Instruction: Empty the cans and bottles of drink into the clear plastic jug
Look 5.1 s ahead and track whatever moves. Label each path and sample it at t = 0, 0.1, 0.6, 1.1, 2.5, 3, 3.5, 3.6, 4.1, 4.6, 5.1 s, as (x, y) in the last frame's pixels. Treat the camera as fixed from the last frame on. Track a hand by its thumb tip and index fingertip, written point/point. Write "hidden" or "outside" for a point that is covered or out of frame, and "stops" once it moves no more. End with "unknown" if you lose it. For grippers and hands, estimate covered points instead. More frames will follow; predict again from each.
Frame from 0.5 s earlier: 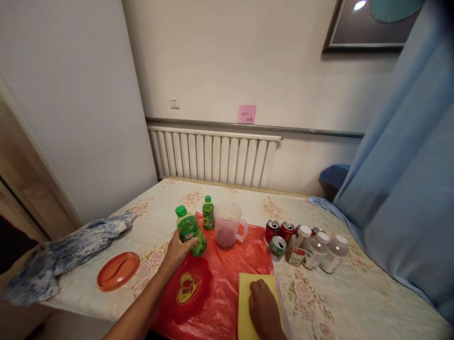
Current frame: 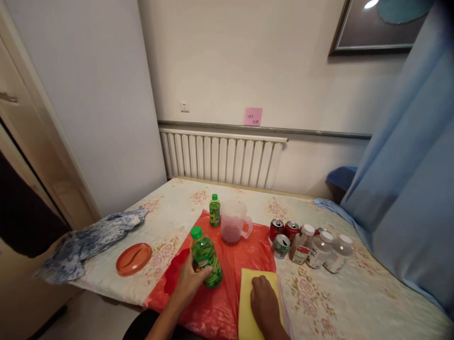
green tea bottle: (206, 260) (207, 264) (221, 292) (236, 307) (236, 330) (236, 332) (226, 327) (223, 325) (208, 322) (203, 314) (187, 309)
green bottle cap: (196, 232) (198, 236) (222, 254) (258, 272) (255, 294) (256, 295) (261, 277) (260, 278) (255, 287) (255, 291) (255, 291)
left hand: (210, 265)/(205, 251) (212, 271)/(207, 252) (222, 303)/(219, 272) (234, 330)/(234, 296) outside/(240, 319) outside/(241, 321) outside/(229, 309) outside/(227, 306) (209, 333)/(212, 297) (200, 333)/(207, 297) (183, 332)/(196, 292)
right hand: (258, 289)/(253, 287) (259, 289)/(253, 288) (253, 267)/(250, 272) (248, 270)/(253, 279) (264, 307)/(251, 298) (255, 299)/(253, 301) (262, 287)/(259, 278) (261, 286)/(259, 278) (256, 294)/(253, 283) (257, 234)/(258, 226) unknown

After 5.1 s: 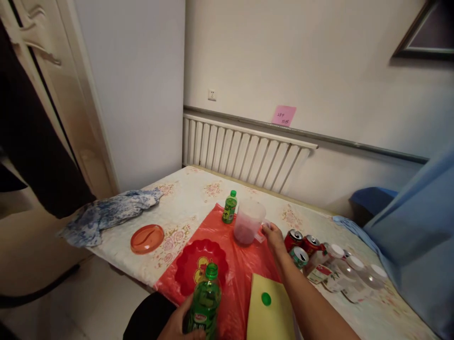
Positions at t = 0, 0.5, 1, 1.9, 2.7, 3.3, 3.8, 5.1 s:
green tea bottle: (205, 306) (200, 272) (207, 256) (209, 257) stops
clear plastic jug: (252, 222) (251, 221) (253, 232) (249, 241) (250, 242) (250, 241) (248, 239) (245, 238)
left hand: (203, 333)/(211, 289) (203, 284)/(202, 254) (207, 270)/(209, 244) (207, 274)/(210, 246) (207, 275)/(211, 248) stops

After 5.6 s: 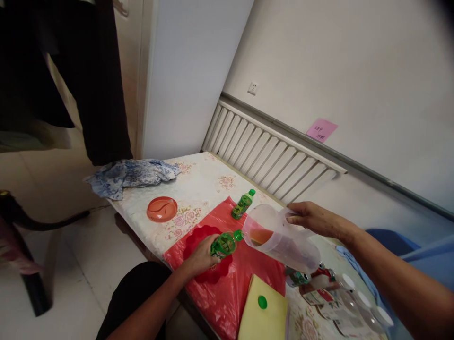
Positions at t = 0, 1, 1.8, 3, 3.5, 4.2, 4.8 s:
clear plastic jug: (280, 237) (280, 236) (279, 235) (279, 234) (279, 233) (279, 233) (270, 241)

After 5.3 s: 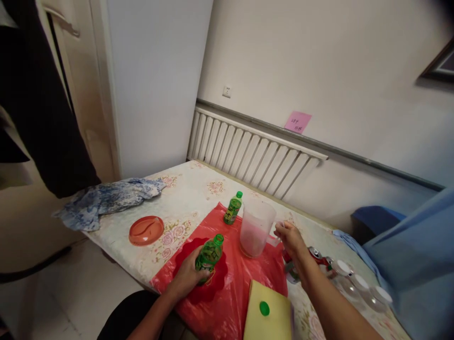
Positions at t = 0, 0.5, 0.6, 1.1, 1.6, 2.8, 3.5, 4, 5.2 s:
green tea bottle: (209, 257) (212, 257) (212, 256) (229, 273) (256, 312) (272, 337) (269, 328) (269, 330) (290, 327)
green bottle cap: (264, 308) (264, 308) (264, 308) (266, 304) (287, 298) (300, 320) (297, 309) (293, 309) (295, 291)
left hand: (207, 273)/(210, 245) (214, 269)/(214, 243) (215, 270)/(214, 243) (233, 290)/(230, 255) outside/(260, 293) outside/(275, 321) outside/(271, 314) outside/(271, 314) outside/(286, 304)
right hand: (275, 224)/(280, 230) (274, 234)/(273, 236) (277, 239)/(276, 237) (269, 313)/(267, 300) (295, 312)/(284, 298) (312, 331)/(299, 321) (301, 323)/(297, 307) (297, 318)/(299, 312) outside/(302, 304)

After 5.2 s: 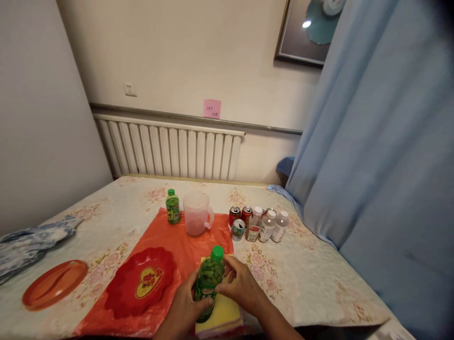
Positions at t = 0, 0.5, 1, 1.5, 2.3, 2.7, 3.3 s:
green tea bottle: (209, 281) (244, 267) (294, 245) (296, 233) (287, 234) stops
green bottle cap: (218, 252) (252, 238) (303, 227) (306, 218) (294, 219) stops
left hand: (212, 298)/(211, 266) (238, 287)/(233, 255) (229, 286)/(228, 273) stops
right hand: (215, 289)/(216, 259) (238, 273)/(239, 257) (291, 247)/(293, 241) (295, 235)/(297, 231) (286, 236)/(287, 230) (283, 250)/(285, 243) (284, 253)/(284, 245)

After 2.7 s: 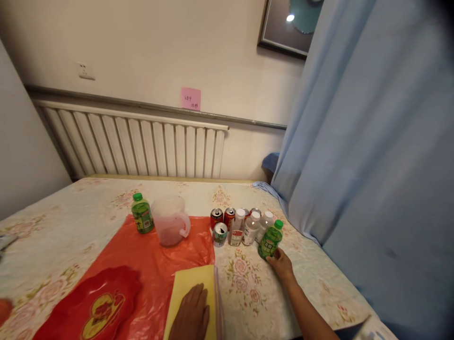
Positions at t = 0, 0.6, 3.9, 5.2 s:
green tea bottle: (270, 241) (270, 241) (267, 250) (267, 250)
green tea bottle: (142, 214) (142, 214) (116, 284) outside
green bottle cap: (138, 196) (138, 196) (100, 242) (156, 308)
left hand: (206, 306)/(206, 292) (205, 306)/(206, 292) (112, 301)/(111, 278) outside
right hand: (268, 255)/(270, 246) (269, 258)/(269, 249) (175, 296)/(177, 304) (157, 311)/(156, 301)

